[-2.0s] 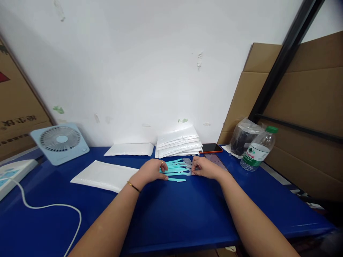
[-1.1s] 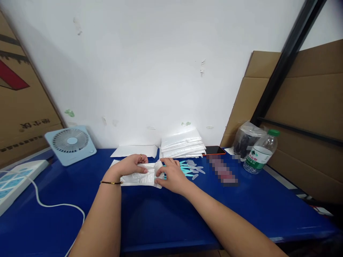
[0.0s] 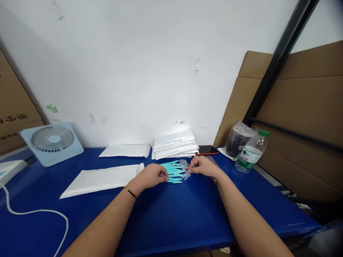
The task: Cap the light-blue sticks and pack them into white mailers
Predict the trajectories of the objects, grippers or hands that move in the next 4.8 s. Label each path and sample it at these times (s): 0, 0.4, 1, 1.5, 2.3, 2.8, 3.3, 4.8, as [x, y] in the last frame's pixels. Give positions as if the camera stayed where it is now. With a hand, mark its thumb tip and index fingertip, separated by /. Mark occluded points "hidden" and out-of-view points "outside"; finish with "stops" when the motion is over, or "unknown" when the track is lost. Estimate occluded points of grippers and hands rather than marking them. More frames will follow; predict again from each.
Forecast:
left hand: [169, 176]/[168, 175] [178, 183]/[177, 169] [172, 171]/[168, 165] [172, 172]/[170, 164] [175, 177]/[171, 168] [173, 174]/[172, 167] [163, 170]/[162, 172] [163, 165]/[160, 168]
right hand: [190, 170]/[190, 170] [189, 161]/[186, 160] [185, 161]/[182, 161] [182, 161]/[179, 162] [185, 164]/[183, 165] [183, 164]/[181, 163] [188, 166]/[186, 167] [184, 160]/[178, 158]

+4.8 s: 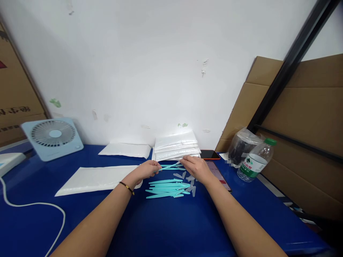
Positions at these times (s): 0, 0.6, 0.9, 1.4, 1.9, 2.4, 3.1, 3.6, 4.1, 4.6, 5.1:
left hand: [164, 167]/[159, 171] [157, 167]/[157, 169] [168, 182]/[167, 181] [166, 168]/[164, 170] [164, 172]/[163, 171] [165, 177]/[163, 178] [160, 169]/[160, 169] [164, 170]/[163, 172] [170, 186]/[167, 184] [171, 182]/[166, 182] [166, 174]/[163, 175]
right hand: [186, 164]/[179, 161] [188, 172]/[183, 172] [188, 175]/[184, 175] [186, 161]/[186, 160] [180, 169]/[181, 168] [185, 176]/[184, 176] [183, 167]/[184, 166] [180, 169]/[180, 169] [192, 184]/[190, 181] [191, 169]/[192, 169] [192, 169]/[193, 167]

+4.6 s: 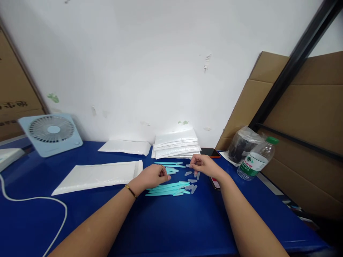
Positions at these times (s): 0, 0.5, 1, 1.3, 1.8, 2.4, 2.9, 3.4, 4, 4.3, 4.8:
left hand: [171, 180]/[166, 180] [166, 171]/[162, 173] [167, 171]/[163, 173] [163, 169]/[162, 168] [167, 178]/[164, 179] [166, 177]/[163, 178] [167, 177]/[165, 179] [170, 185]/[168, 183] [166, 181]/[165, 184] [165, 178]/[165, 180] [169, 176]/[170, 175]
right hand: [191, 167]/[192, 167] [192, 167]/[193, 165] [185, 170]/[187, 168] [187, 172]/[185, 170] [190, 179]/[189, 176] [191, 174]/[187, 174] [187, 174]/[183, 175] [195, 182]/[193, 179] [191, 178]/[188, 177] [187, 178]/[184, 176] [187, 177]/[184, 175]

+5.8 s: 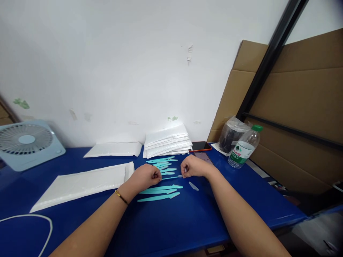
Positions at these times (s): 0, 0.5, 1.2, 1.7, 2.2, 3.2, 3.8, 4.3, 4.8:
left hand: [160, 179]/[159, 182] [157, 174]/[157, 177] [157, 179]/[156, 180] [156, 179]/[156, 180] [159, 177]/[160, 177] [157, 182]/[158, 183] [162, 178]/[162, 176] [162, 188]/[161, 186] [162, 184]/[163, 178]
right hand: [185, 178]/[184, 176] [180, 174]/[176, 173] [186, 180]/[185, 177] [185, 180]/[183, 178] [178, 175]/[178, 175] [182, 182]/[182, 179] [181, 168]/[179, 168] [186, 184]/[184, 179] [174, 185]/[171, 176]

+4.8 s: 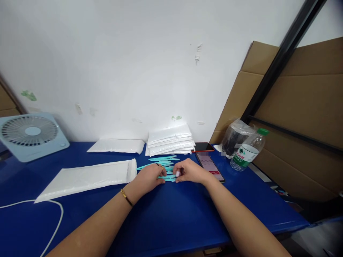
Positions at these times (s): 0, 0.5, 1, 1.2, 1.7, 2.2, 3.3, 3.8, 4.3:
white padded mailer: [88, 178] [88, 178] [88, 178] [88, 178] [88, 178] [88, 178] [92, 178] [134, 184] [140, 183]
bunch of light-blue sticks: [166, 168] [164, 169] [163, 173] [158, 162] [158, 178] [166, 183] [181, 205] [172, 187] hidden
left hand: [164, 182]/[165, 176] [167, 174]/[165, 163] [163, 176]/[163, 169] [166, 163]/[164, 158] [171, 177]/[168, 179] [163, 181]/[163, 175] [102, 192]/[114, 161] [144, 197]/[153, 172] [162, 181]/[164, 156]
right hand: [177, 184]/[173, 175] [169, 176]/[166, 164] [172, 177]/[167, 169] [164, 167]/[163, 154] [154, 165]/[162, 164] [175, 184]/[174, 179] [185, 212]/[192, 208] [188, 179]/[185, 177] unknown

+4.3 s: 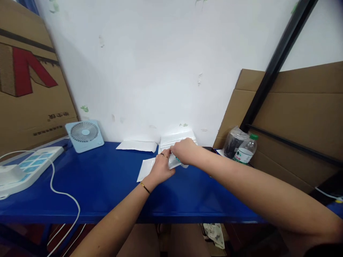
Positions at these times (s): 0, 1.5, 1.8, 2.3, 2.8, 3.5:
white padded mailer: [158, 166] [171, 191] [173, 156] [137, 143] stops
white padded mailer: [177, 136] [177, 136] [177, 136] [177, 136] [178, 138] [156, 176]
left hand: [173, 166]/[174, 149] [168, 212]/[173, 211] [150, 195]/[154, 184] [148, 197]/[153, 190] [156, 191]/[158, 185] [147, 161]/[153, 160]

